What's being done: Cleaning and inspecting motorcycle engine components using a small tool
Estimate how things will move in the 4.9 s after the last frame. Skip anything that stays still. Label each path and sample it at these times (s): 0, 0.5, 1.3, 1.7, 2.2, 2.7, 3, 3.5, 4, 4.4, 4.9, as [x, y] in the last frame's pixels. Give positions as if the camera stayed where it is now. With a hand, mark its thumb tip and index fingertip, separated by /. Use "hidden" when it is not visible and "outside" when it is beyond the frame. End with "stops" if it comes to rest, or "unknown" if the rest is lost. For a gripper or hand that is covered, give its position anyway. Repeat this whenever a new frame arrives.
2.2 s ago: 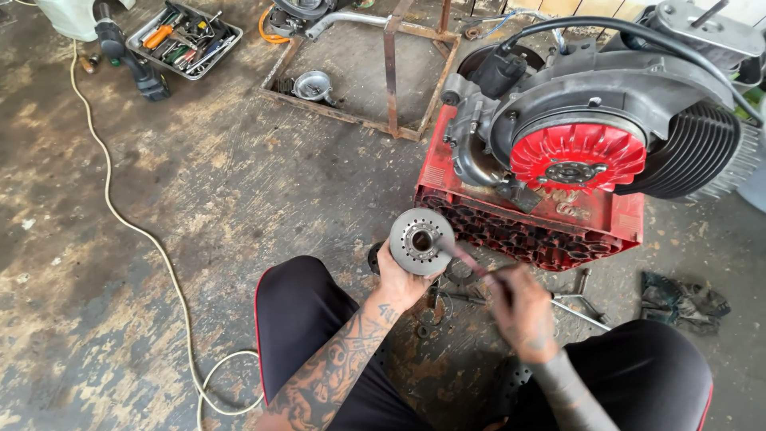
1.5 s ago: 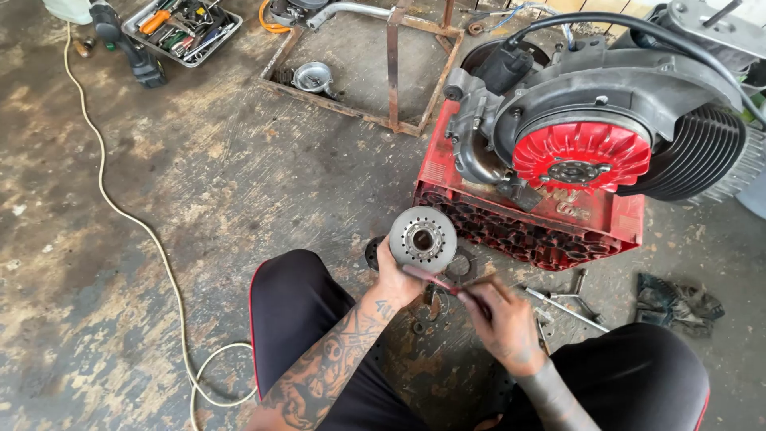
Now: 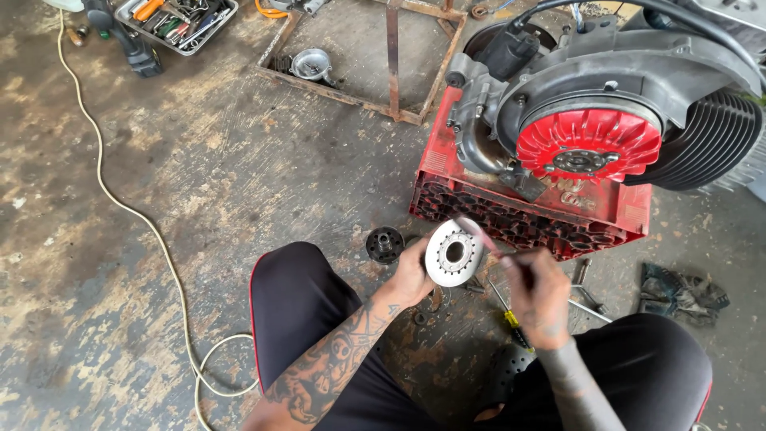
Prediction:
round metal clutch disc with centre gear: [454, 253] [452, 256] [439, 233] [432, 225] [434, 237] [443, 240] [449, 244] [456, 246] [445, 230] [439, 226] [490, 271]
small red-handled wire brush: [490, 244] [453, 274] [453, 265] [480, 246] [454, 275] [492, 240] [495, 259] [495, 234] [473, 246] [496, 240] [530, 246]
left hand: [446, 232]/[468, 218] [433, 246]/[453, 228] [413, 229]/[437, 224] [407, 218]/[423, 221] [412, 220]/[423, 231] [428, 216]/[442, 229] [429, 228]/[438, 234] [451, 237]/[466, 218] [419, 223]/[439, 219] [431, 220]/[430, 210] [471, 255]/[468, 251]
right hand: [507, 259]/[512, 264] [470, 288]/[478, 287] [470, 281]/[476, 281] [501, 264]/[507, 267] [467, 289]/[477, 285] [506, 256]/[508, 261] [487, 265]/[493, 264] [504, 257]/[506, 256] [485, 267]/[490, 263] [485, 270]/[493, 252] [514, 265]/[520, 288]

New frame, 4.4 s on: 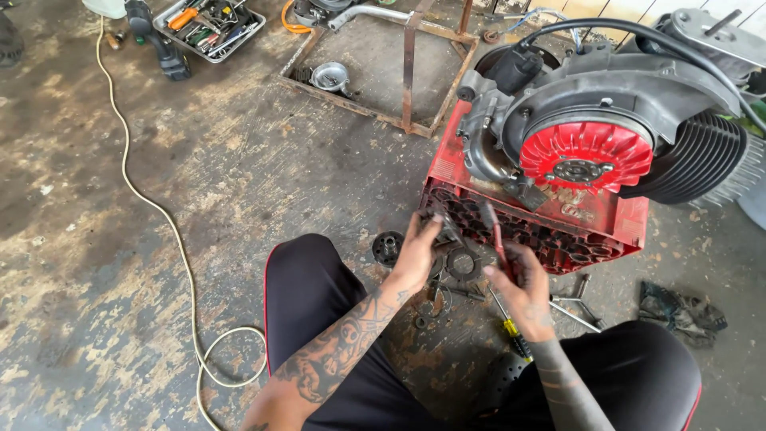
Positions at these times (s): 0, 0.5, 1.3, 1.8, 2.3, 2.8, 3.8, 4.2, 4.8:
round metal clutch disc with centre gear: [445, 224] [491, 266] [441, 225] [446, 268] [429, 303] [442, 287] [412, 267] [414, 268] [419, 272]
small red-handled wire brush: [498, 238] [529, 242] [465, 301] [473, 296] [453, 292] [461, 275] [414, 262] [416, 262] [446, 239]
left hand: [438, 216]/[437, 209] [474, 251]/[471, 249] [410, 215]/[412, 221] [446, 254]/[448, 252] [429, 284]/[427, 286] [375, 266]/[375, 266] [393, 273]/[394, 263] [402, 282]/[398, 268] [403, 283]/[398, 269]
right hand: [487, 265]/[495, 250] [515, 261]/[519, 283] [480, 318]/[481, 310] [453, 315]/[477, 283] [423, 316]/[445, 308] [440, 298]/[457, 281] [413, 274]/[423, 257] [416, 275]/[423, 258] [442, 246]/[437, 247]

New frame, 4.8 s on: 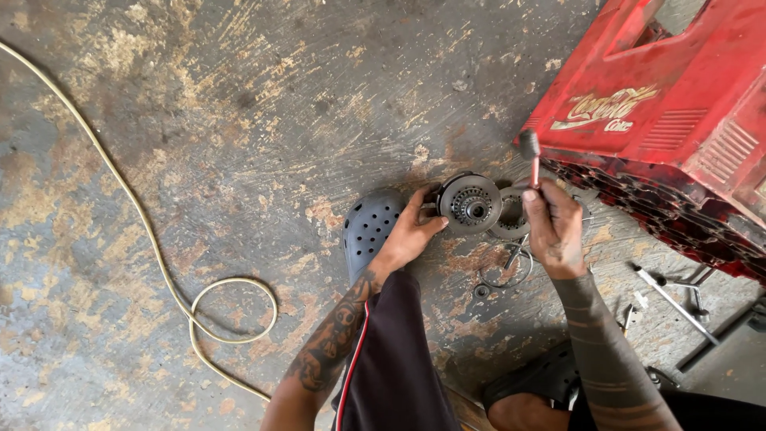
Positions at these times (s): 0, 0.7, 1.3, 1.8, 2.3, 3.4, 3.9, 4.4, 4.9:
round metal clutch disc with centre gear: [470, 204] [463, 215] stops
small red-handled wire brush: [534, 170] [502, 185] [564, 209] [535, 184] [513, 199] [484, 304] stops
dark round clutch basket: [457, 198] [454, 211] stops
short metal T-handle wrench: hidden hidden hidden hidden hidden [531, 278] [562, 280] [555, 258] [498, 215]
left hand: [445, 219]/[438, 188] [450, 225]/[433, 192] [447, 230]/[430, 197] [442, 230]/[429, 197] [440, 227]/[426, 199] [441, 228]/[434, 195] [439, 231]/[430, 199] [439, 227]/[428, 194] [440, 224]/[425, 192]
right hand: [529, 190]/[517, 185] [482, 191]/[490, 184] [523, 209]/[528, 209] [496, 185]/[499, 184] [478, 201]/[489, 197] [547, 295]/[554, 279] [577, 303]/[589, 303] [556, 282]/[567, 279] [509, 242]/[506, 235]

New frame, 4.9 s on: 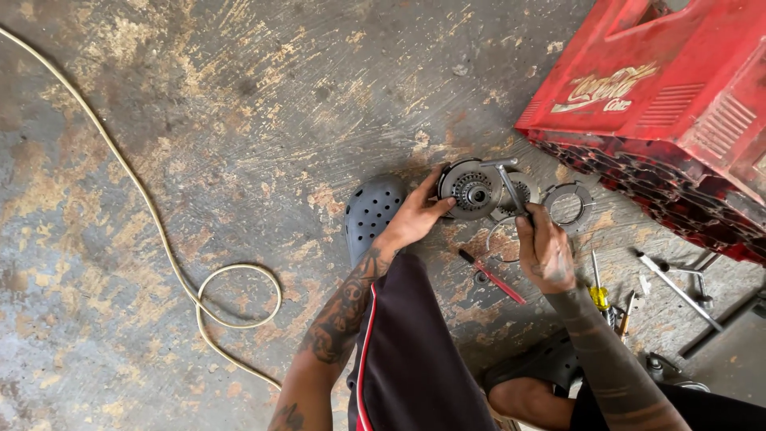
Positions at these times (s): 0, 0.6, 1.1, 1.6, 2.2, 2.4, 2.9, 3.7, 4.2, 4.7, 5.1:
round metal clutch disc with centre gear: [470, 189] [473, 190] [474, 190] [473, 190] [472, 193] [469, 195] [461, 213] [472, 203] stops
dark round clutch basket: [462, 186] [466, 187] [467, 187] [466, 186] [466, 191] [465, 188] [459, 210] [472, 203] stops
short metal T-handle wrench: [512, 192] [524, 221] [515, 218] [480, 186] [457, 193] [471, 204] [501, 215] [613, 290] [596, 294] [583, 293] [639, 301]
left hand: [452, 199]/[438, 166] [458, 197]/[444, 165] [457, 196]/[444, 165] [457, 199]/[447, 165] [454, 192]/[453, 167] [445, 190]/[444, 160] [446, 201]/[455, 182] [449, 190]/[452, 174] [450, 185]/[453, 166] stops
right hand: [522, 219]/[520, 212] [537, 255]/[531, 248] [532, 253]/[526, 246] [521, 219]/[516, 213] [515, 216]/[511, 211] [524, 227]/[519, 222] [539, 232]/[531, 225] [597, 309]/[591, 307] [567, 309]/[581, 308] [549, 310]/[572, 308] [556, 242]/[596, 221]

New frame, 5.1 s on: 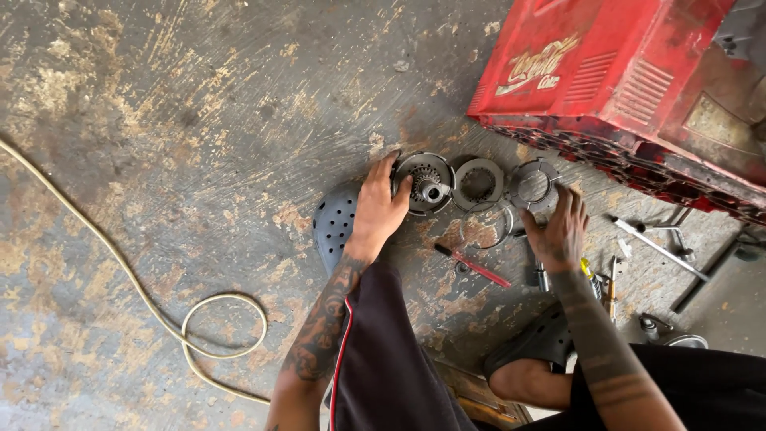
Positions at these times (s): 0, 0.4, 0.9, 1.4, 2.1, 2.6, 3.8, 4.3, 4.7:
steel clutch ring with inner teeth: [478, 183] [478, 183] [478, 185] [497, 183] [520, 191] [543, 188] [537, 171] [525, 191] [525, 191]
segmented clutch friction ring: hidden hidden hidden hidden [498, 190] [498, 180] [498, 180] [475, 213] [446, 194]
left hand: [407, 178]/[397, 153] [407, 179]/[391, 148] [406, 177]/[391, 145] [407, 178]/[392, 147] [396, 173]/[380, 146] [396, 172]/[379, 146] [395, 174]/[387, 145] [441, 199]/[465, 182] [411, 199]/[424, 171]
right hand: [521, 211]/[555, 182] [504, 198]/[553, 164] [483, 174]/[486, 156] [505, 180]/[515, 166] [534, 192]/[537, 187] [562, 192]/[563, 185] [515, 174]/[528, 164] [507, 203]/[513, 191] [492, 210]/[498, 189]

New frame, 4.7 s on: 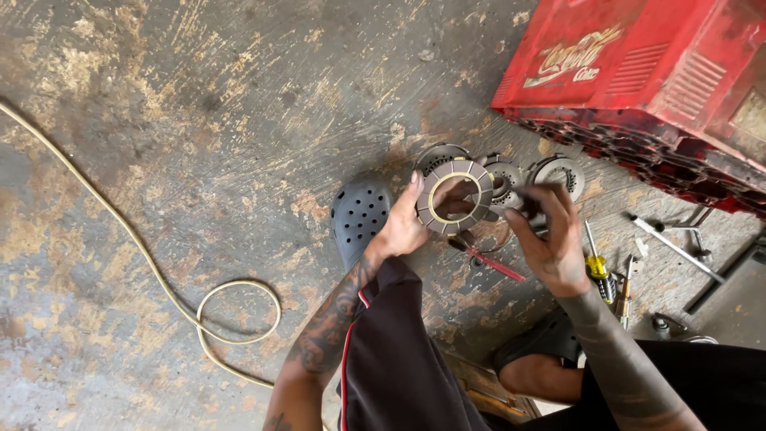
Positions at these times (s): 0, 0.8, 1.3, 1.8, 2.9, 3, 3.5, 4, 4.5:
small red-handled wire brush: [488, 260] [516, 208] [641, 158] outside [705, 257] outside [653, 225] [544, 301] [583, 270]
segmented clutch friction ring: [455, 196] [432, 177] [349, 119] outside [569, 2] [544, 33] [548, 12] [480, 57] [479, 112]
left hand: [420, 202]/[435, 175] [388, 172]/[434, 143] [264, 129]/[367, 70] outside outside outside outside/[556, 77] [399, 83]/[466, 64] [404, 150]/[526, 84]
right hand: [504, 214]/[510, 193] [527, 237]/[523, 234] [596, 186]/[583, 170] [646, 138]/[605, 100] [664, 139]/[706, 98] [686, 120]/[725, 89] [628, 126]/[656, 97] [566, 181]/[574, 171] [583, 155]/[607, 152]

